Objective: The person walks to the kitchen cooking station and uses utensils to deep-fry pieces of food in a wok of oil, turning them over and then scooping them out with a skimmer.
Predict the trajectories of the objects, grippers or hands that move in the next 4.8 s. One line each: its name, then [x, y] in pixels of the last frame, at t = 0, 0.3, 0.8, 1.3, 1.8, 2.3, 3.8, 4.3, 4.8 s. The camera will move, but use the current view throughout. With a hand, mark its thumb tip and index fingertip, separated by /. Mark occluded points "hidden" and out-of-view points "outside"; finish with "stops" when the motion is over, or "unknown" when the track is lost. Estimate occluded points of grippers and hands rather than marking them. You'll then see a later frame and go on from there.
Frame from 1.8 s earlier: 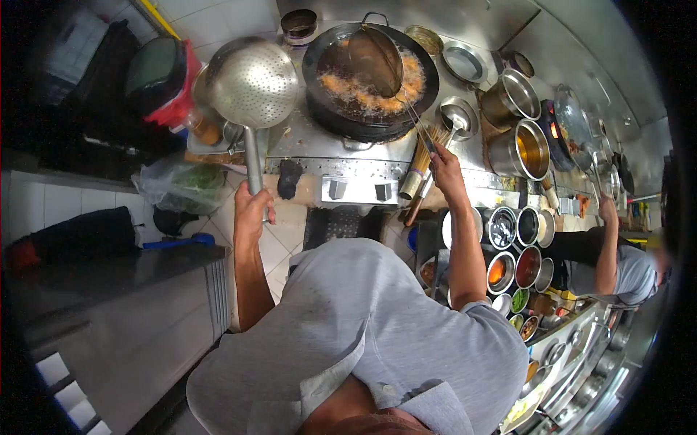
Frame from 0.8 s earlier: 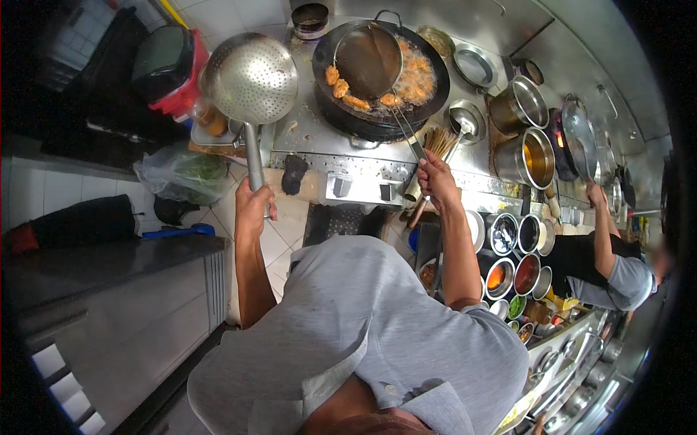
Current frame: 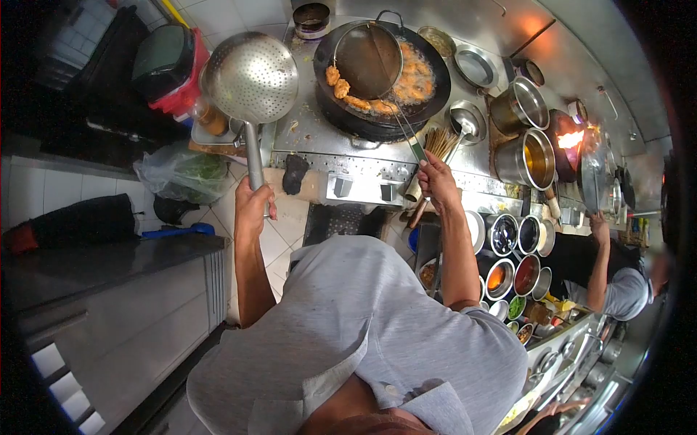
wire mesh strainer with green handle: [368, 61] [368, 61] [367, 61] [399, 45] [450, 54] [420, 63] [386, 61] stops
batch of golden fried chicken pieces: [390, 87] [390, 87] [390, 87] [390, 87] [390, 87] [377, 72] [358, 71] stops

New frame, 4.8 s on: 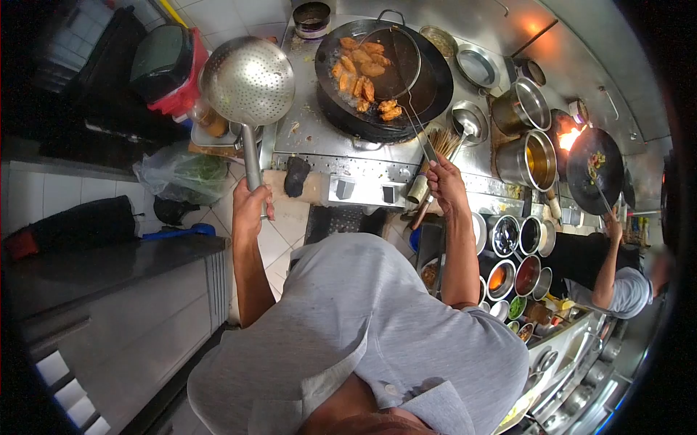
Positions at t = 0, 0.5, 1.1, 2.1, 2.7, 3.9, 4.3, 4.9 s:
large perforated steel skimmer: [248, 82] [248, 81] [249, 82] [257, 77] [271, 73] [447, 64] [485, 111] [476, 115]
wire mesh strainer with green handle: [389, 62] [389, 62] [380, 59] [382, 70] [527, 82] hidden [538, 104] [538, 104]
long-handled steel ladle: [468, 124] [468, 124] [468, 124] [468, 124] [468, 124] [476, 128] [484, 167] [488, 133]
batch of golden fried chicken pieces: [363, 74] [363, 74] [364, 79] [379, 84] [388, 78] stops
left hand: [268, 182]/[264, 182] [268, 181]/[264, 180] [269, 181]/[264, 181] [272, 183]/[268, 179] [281, 181]/[277, 178] [414, 153]/[408, 147] [462, 174]/[459, 171] [454, 188]/[446, 191]
right hand: [432, 159]/[429, 149] [432, 159]/[429, 150] [435, 164]/[436, 152] [451, 191]/[452, 168] [506, 169]/[506, 160] [431, 222]/[431, 228] [432, 282]/[432, 287] [441, 241]/[439, 246]

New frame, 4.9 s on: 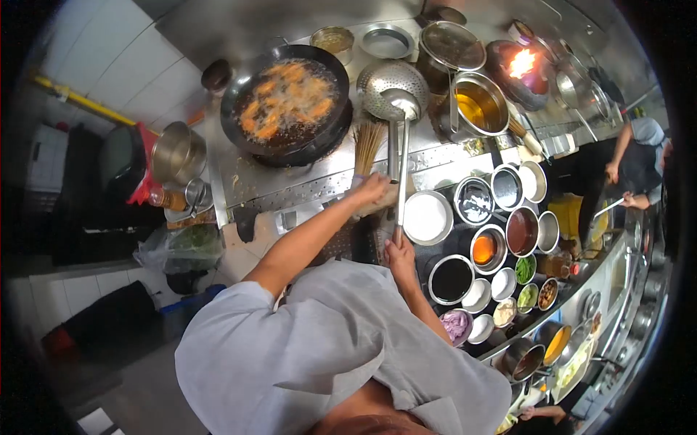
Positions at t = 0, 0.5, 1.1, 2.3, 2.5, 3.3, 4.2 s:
left hand: [390, 176]/[387, 182] [275, 287]/[278, 291] [273, 297]/[274, 301] [303, 277]/[297, 278] [309, 280]/[302, 280] [310, 285]/[303, 285] [302, 282]/[296, 284]
right hand: [387, 238]/[389, 243] [363, 205]/[366, 211] [378, 256]/[378, 261] [365, 340]/[363, 339] stops

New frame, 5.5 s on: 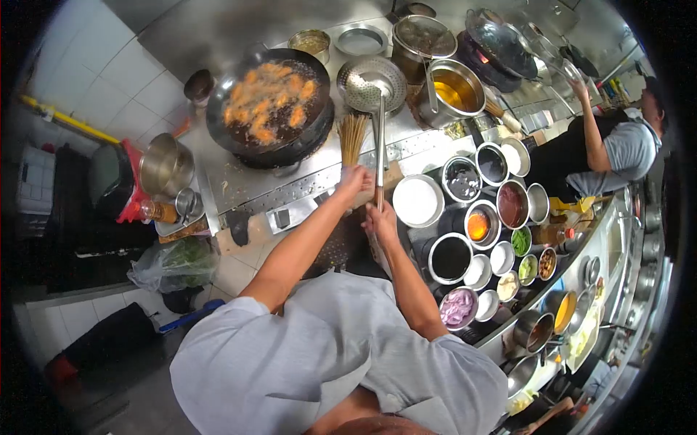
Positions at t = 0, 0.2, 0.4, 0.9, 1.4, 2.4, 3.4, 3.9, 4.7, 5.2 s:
large perforated steel skimmer: [371, 85] [372, 83] [370, 83] [310, 55] [183, 79] [174, 134] [165, 158] stops
long-handled steel ladle: [371, 85] [389, 71] [383, 72] [345, 33] [261, 36] [331, 67] [331, 73] [341, 79] [340, 80] [337, 94]
left hand: [367, 165]/[366, 166] [384, 142]/[388, 145] [382, 135]/[381, 138] [286, 149]/[280, 138] [181, 169]/[178, 163] [210, 220]/[205, 219] [206, 241]/[202, 240] stops
right hand: [368, 203]/[370, 203] [393, 214]/[393, 204] [402, 202]/[412, 178] [370, 185]/[384, 157] [313, 138]/[317, 111] [360, 202]/[371, 176] [356, 211]/[367, 184] [361, 213]/[374, 187] [362, 215]/[375, 188] [374, 219]/[382, 191]

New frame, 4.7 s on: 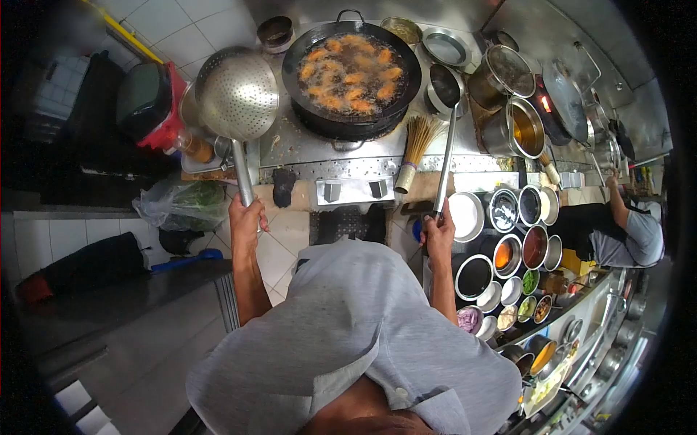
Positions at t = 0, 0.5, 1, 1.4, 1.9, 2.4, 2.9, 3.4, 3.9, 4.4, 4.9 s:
large perforated steel skimmer: [236, 94] [235, 94] [234, 92] [234, 92] [235, 91] [231, 78] [280, 33] [278, 28] [306, 27] [312, 38] [310, 53]
long-handled steel ladle: [444, 85] [435, 95] [431, 107] [433, 107] [428, 94] [425, 79] [412, 27] [395, 24] [357, 17] [359, 21] [370, 45]
left hand: [261, 197]/[256, 194] [260, 196]/[255, 193] [259, 191]/[254, 189] [259, 190]/[254, 187] [259, 188]/[255, 186] [247, 176]/[243, 171] [254, 117]/[249, 109] [250, 112]/[246, 105] [266, 94]/[264, 93] [275, 93]/[272, 97] [266, 101]/[263, 103]
right hand: [427, 216]/[443, 195] [433, 223]/[447, 200] [447, 233]/[459, 205] [452, 240]/[463, 210] [446, 238]/[458, 208] [436, 224]/[450, 198] [425, 137]/[438, 114] [439, 142]/[445, 118] [408, 94]/[401, 72] [427, 77]/[418, 55] [450, 99]/[437, 77]

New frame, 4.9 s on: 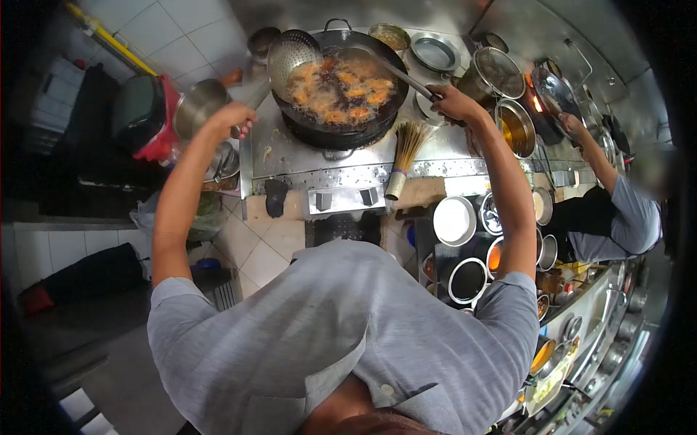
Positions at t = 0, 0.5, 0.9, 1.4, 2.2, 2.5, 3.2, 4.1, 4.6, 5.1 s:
large perforated steel skimmer: [296, 65] [327, 85] [338, 77] [347, 65] [334, 83] [350, 93] [337, 64] [331, 62] [316, 62] [311, 66]
long-handled steel ladle: [355, 55] [374, 72] [369, 60] [385, 39] [381, 63] [386, 70] [370, 50] [373, 2] [378, 19] [389, 66]
batch of golden fried chicken pieces: [340, 91] [345, 90] [347, 80] [353, 67] [342, 86] [354, 94] [345, 66] [341, 60] [331, 62] [325, 67]
left hand: [255, 114]/[252, 117] [297, 128]/[290, 130] [329, 113]/[319, 115] [341, 102]/[332, 103] [287, 120]/[282, 122] [302, 126]/[298, 131] [326, 99]/[318, 103] [309, 141]/[306, 140] [293, 140]/[290, 142] [281, 141]/[278, 142]
right hand: [435, 105]/[423, 84] [417, 169]/[420, 146] [398, 175]/[404, 148] [392, 148]/[400, 125] [403, 165]/[411, 141] [395, 186]/[406, 159] [382, 156]/[393, 133] [387, 158]/[405, 125] [382, 180]/[402, 149] [374, 209]/[395, 182]

